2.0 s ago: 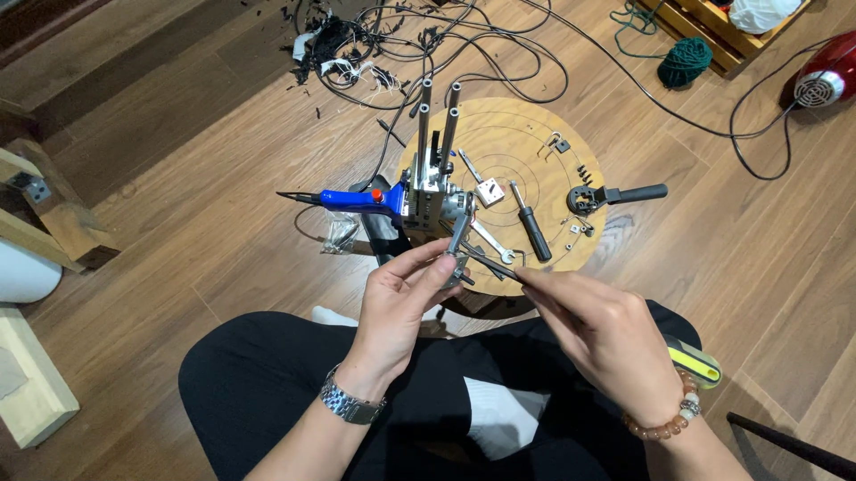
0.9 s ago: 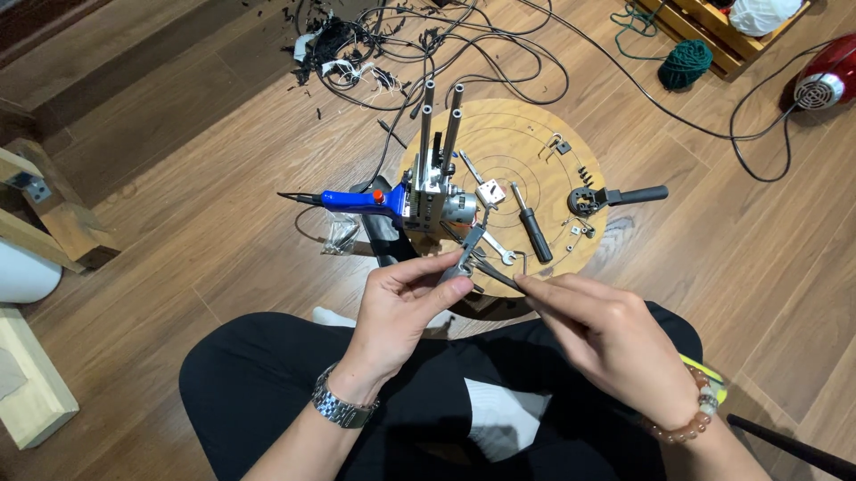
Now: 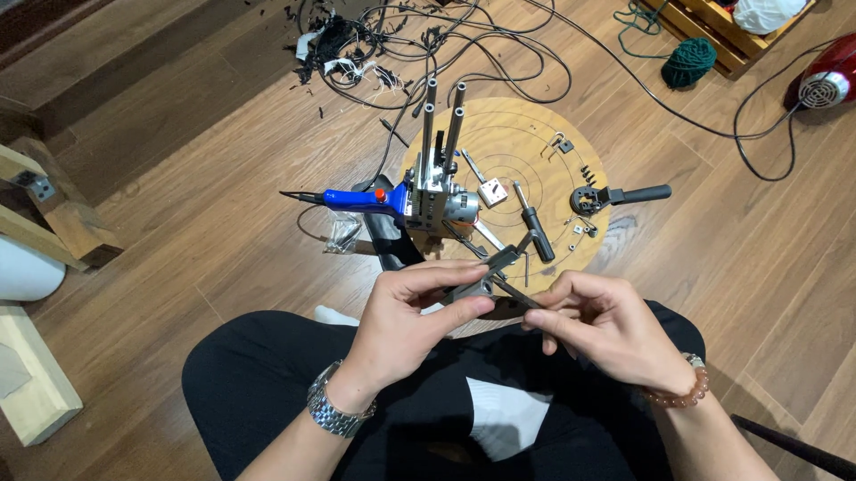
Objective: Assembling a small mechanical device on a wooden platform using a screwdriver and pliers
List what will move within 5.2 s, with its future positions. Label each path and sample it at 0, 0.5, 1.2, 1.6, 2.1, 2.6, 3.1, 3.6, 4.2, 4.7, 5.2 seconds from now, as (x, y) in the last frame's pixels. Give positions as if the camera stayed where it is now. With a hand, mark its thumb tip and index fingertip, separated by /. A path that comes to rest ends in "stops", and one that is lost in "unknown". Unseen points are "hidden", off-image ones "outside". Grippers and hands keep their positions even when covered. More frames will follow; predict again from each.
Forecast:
metal slider block with long arm: (483, 275) (496, 288) (543, 356) (504, 305) (457, 272) (401, 257) (345, 248) (347, 249) (343, 249) (345, 251) (352, 255)
file with black and yellow handle: (535, 307) (534, 313) (528, 320) (526, 323) (513, 304) (497, 313) (480, 301) (484, 298) stops
left hand: (489, 306)/(485, 267) (499, 322)/(499, 286) (538, 383)/(553, 330) (511, 337)/(515, 267) (499, 295)/(493, 275) (443, 252)/(434, 248) (384, 226)/(380, 233) (379, 232)/(369, 236) (376, 231)/(369, 237) (381, 233)/(371, 242) (387, 240)/(380, 246)
right hand: (532, 321)/(530, 310) (540, 325)/(542, 328) (547, 339)/(520, 336) (528, 325)/(520, 312) (513, 316)/(500, 300) (507, 349)/(493, 313) (507, 328)/(484, 308) (518, 338)/(510, 311) (515, 343)/(508, 317) (519, 344)/(516, 305) (521, 340)/(532, 316)

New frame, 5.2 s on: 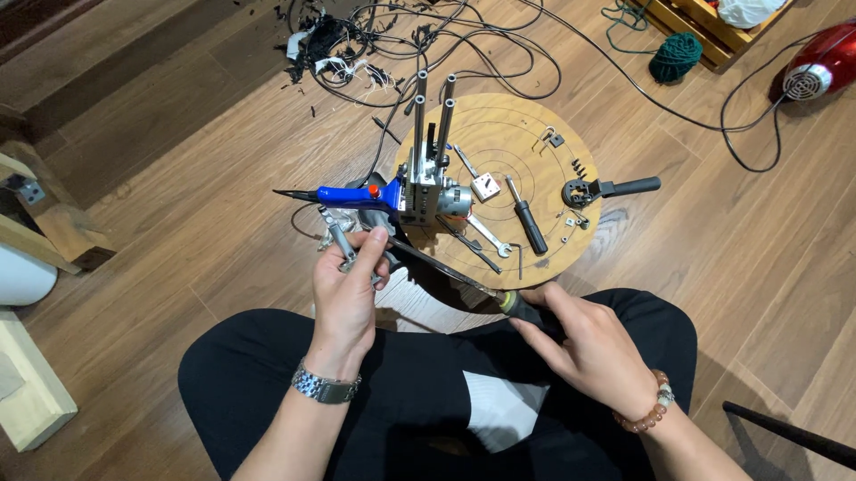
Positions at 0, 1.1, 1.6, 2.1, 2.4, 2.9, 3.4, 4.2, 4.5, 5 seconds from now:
metal slider block with long arm: (346, 249) (371, 258) (373, 252) (389, 263) (389, 267) (390, 266) (392, 267) (381, 258) (373, 259) (365, 259)
file with black and yellow handle: (484, 290) (484, 304) (486, 307) (493, 302) (497, 309) (498, 309) (500, 309) (483, 311) (477, 297) (466, 311)
left hand: (381, 233)/(374, 240) (410, 247)/(398, 253) (413, 246)/(399, 254) (364, 233)/(420, 233) (379, 232)/(422, 240) (378, 236)/(421, 246) (382, 234)/(423, 250) (363, 235)/(405, 252) (356, 232)/(397, 238) (342, 247)/(390, 249)
right hand: (516, 329)/(526, 306) (513, 336)/(516, 331) (514, 338)/(516, 335) (538, 342)/(526, 302) (544, 355)/(531, 308) (550, 356)/(534, 310) (556, 353)/(531, 318) (527, 344)/(507, 312) (518, 334)/(512, 297) (507, 344)/(492, 304)

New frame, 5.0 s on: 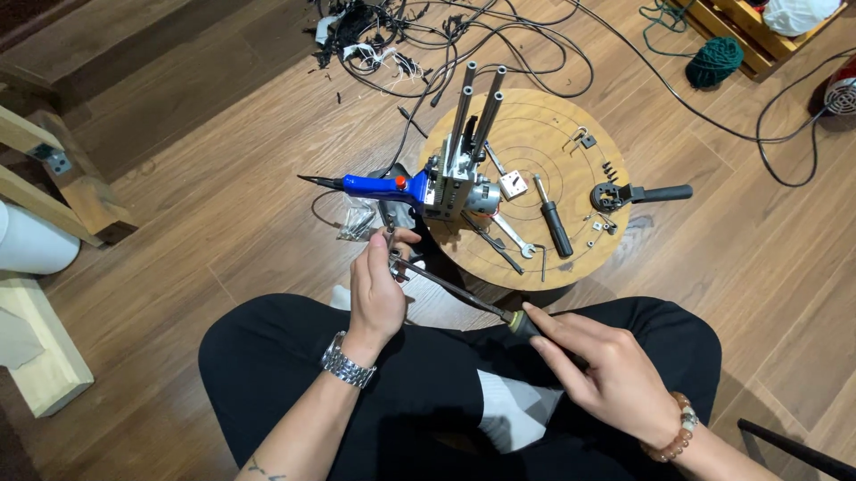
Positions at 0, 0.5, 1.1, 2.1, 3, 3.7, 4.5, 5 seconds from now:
metal slider block with long arm: (393, 251) (395, 252) (400, 250) (421, 255) (442, 270) (463, 274) stops
file with black and yellow handle: (495, 311) (490, 314) (497, 311) (515, 316) (600, 232) (573, 211) stops
left hand: (372, 238)/(419, 242) (376, 238)/(419, 240) (380, 232)/(424, 239) (405, 235)/(446, 244) (450, 258)/(456, 246) (464, 279)/(471, 250) (464, 283)/(473, 256) (462, 280)/(468, 257)
right hand: (536, 348)/(522, 305) (539, 344)/(517, 315) (533, 348)/(520, 306) (555, 349)/(535, 317) (600, 267)/(595, 248) (576, 254)/(591, 221) (565, 254)/(588, 223) (505, 270)/(512, 263)

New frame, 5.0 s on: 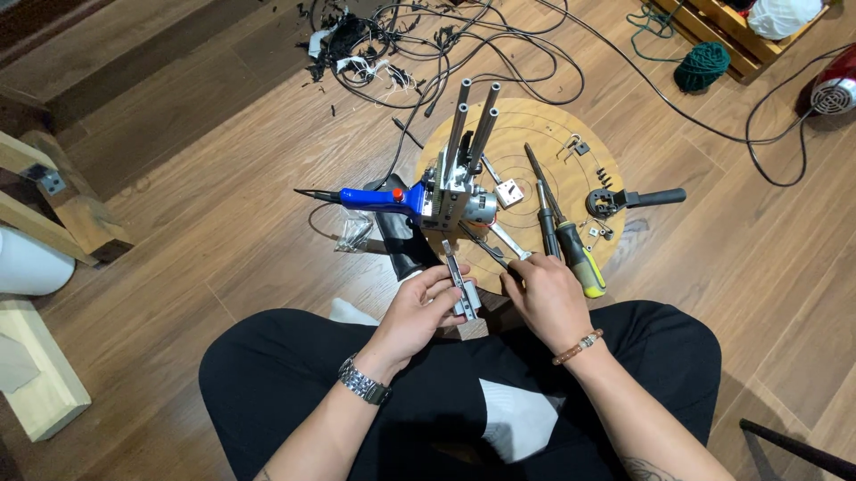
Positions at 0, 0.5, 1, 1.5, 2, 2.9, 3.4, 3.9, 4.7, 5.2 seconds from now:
metal slider block with long arm: (461, 287) (464, 293) (516, 292) (536, 268) (531, 271) (544, 274) (551, 274) stops
thin metal scissor blade piece: (492, 251) (496, 256) (533, 240) (555, 227) (555, 241) stops
left hand: (462, 292)/(467, 268) (471, 290)/(473, 278) (536, 277)/(531, 273) (559, 252)/(553, 254) (555, 263)/(548, 265) (545, 272)/(545, 258) (555, 267)/(551, 249) (555, 268)/(555, 246) (561, 269)/(555, 247) (561, 274)/(553, 252)
right hand: (504, 279)/(510, 272) (515, 281)/(520, 277) (544, 282)/(550, 279) (555, 272)/(561, 264) (554, 232)/(550, 224) (562, 231)/(553, 231) (563, 236)/(554, 235) (565, 241)/(556, 236) (565, 243)/(558, 226) (561, 249)/(557, 226)

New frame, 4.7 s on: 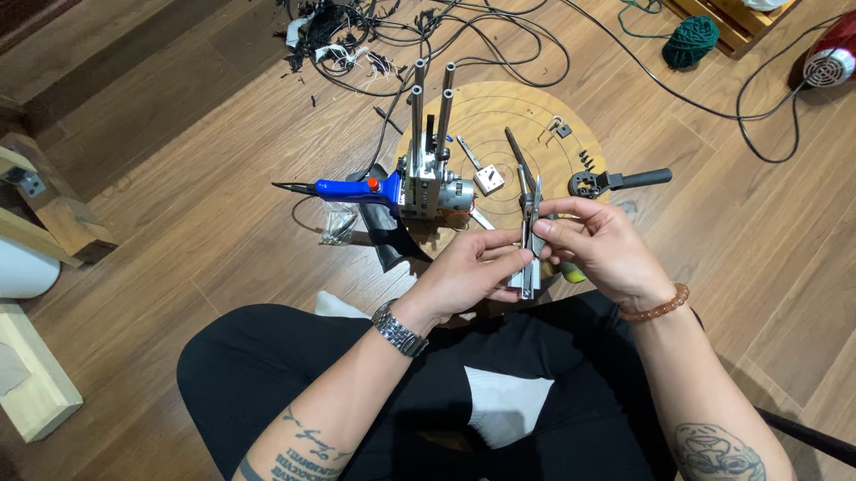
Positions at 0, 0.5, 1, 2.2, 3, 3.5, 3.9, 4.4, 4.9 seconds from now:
metal slider block with long arm: (528, 265) (525, 268) (522, 268) (524, 263) (529, 269) (535, 278) (533, 283) (533, 286) (521, 270)
thin metal scissor blade piece: (535, 227) (530, 230) (524, 226) (516, 228) (522, 234) (534, 241) (535, 242) (538, 245) (514, 229)
left hand: (532, 255)/(530, 234) (532, 260)/(529, 238) (529, 267)/(527, 241) (525, 255)/(524, 232) (529, 264)/(536, 231) (538, 261)/(545, 228) (544, 270)/(551, 227) (541, 276)/(549, 234) (525, 267)/(531, 228)
right hand: (541, 229)/(534, 212) (536, 235)/(533, 212) (529, 238)/(532, 210) (545, 299)/(529, 290) (550, 287)/(547, 267) (549, 249)/(544, 221) (545, 250)/(539, 220) (543, 258)/(542, 228) (544, 276)/(538, 245)

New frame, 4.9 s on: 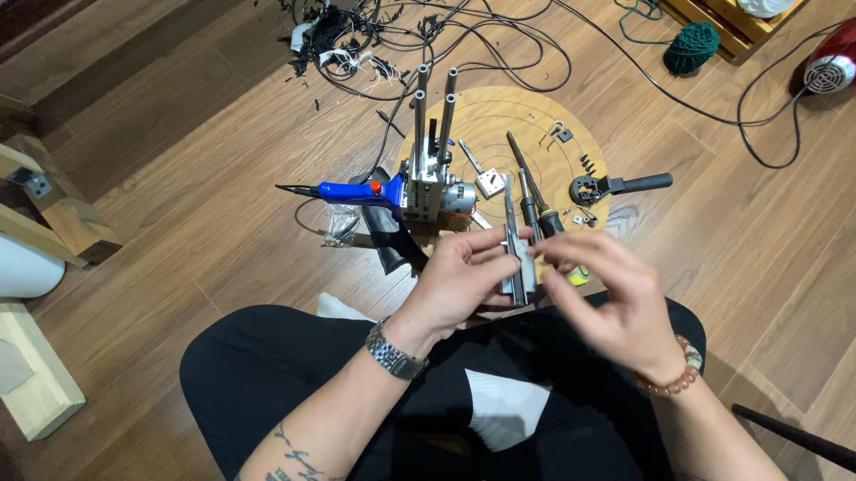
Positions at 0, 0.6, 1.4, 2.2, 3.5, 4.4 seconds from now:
metal slider block with long arm: (519, 270) (513, 279) (542, 286) (537, 291) (519, 289) (525, 302)
thin metal scissor blade piece: (512, 230) (510, 244) (564, 286) (551, 269) (541, 274) (547, 283)
left hand: (522, 267)/(529, 228) (526, 267)/(494, 235) (542, 323)/(552, 276) (532, 311)/(539, 266) (517, 306)/(533, 258) (527, 321)/(540, 275)
right hand: (541, 276)/(535, 245) (524, 307)/(517, 290) (552, 299)/(565, 292) (559, 268)/(543, 271) (553, 289)/(547, 252) (550, 296)/(555, 286)

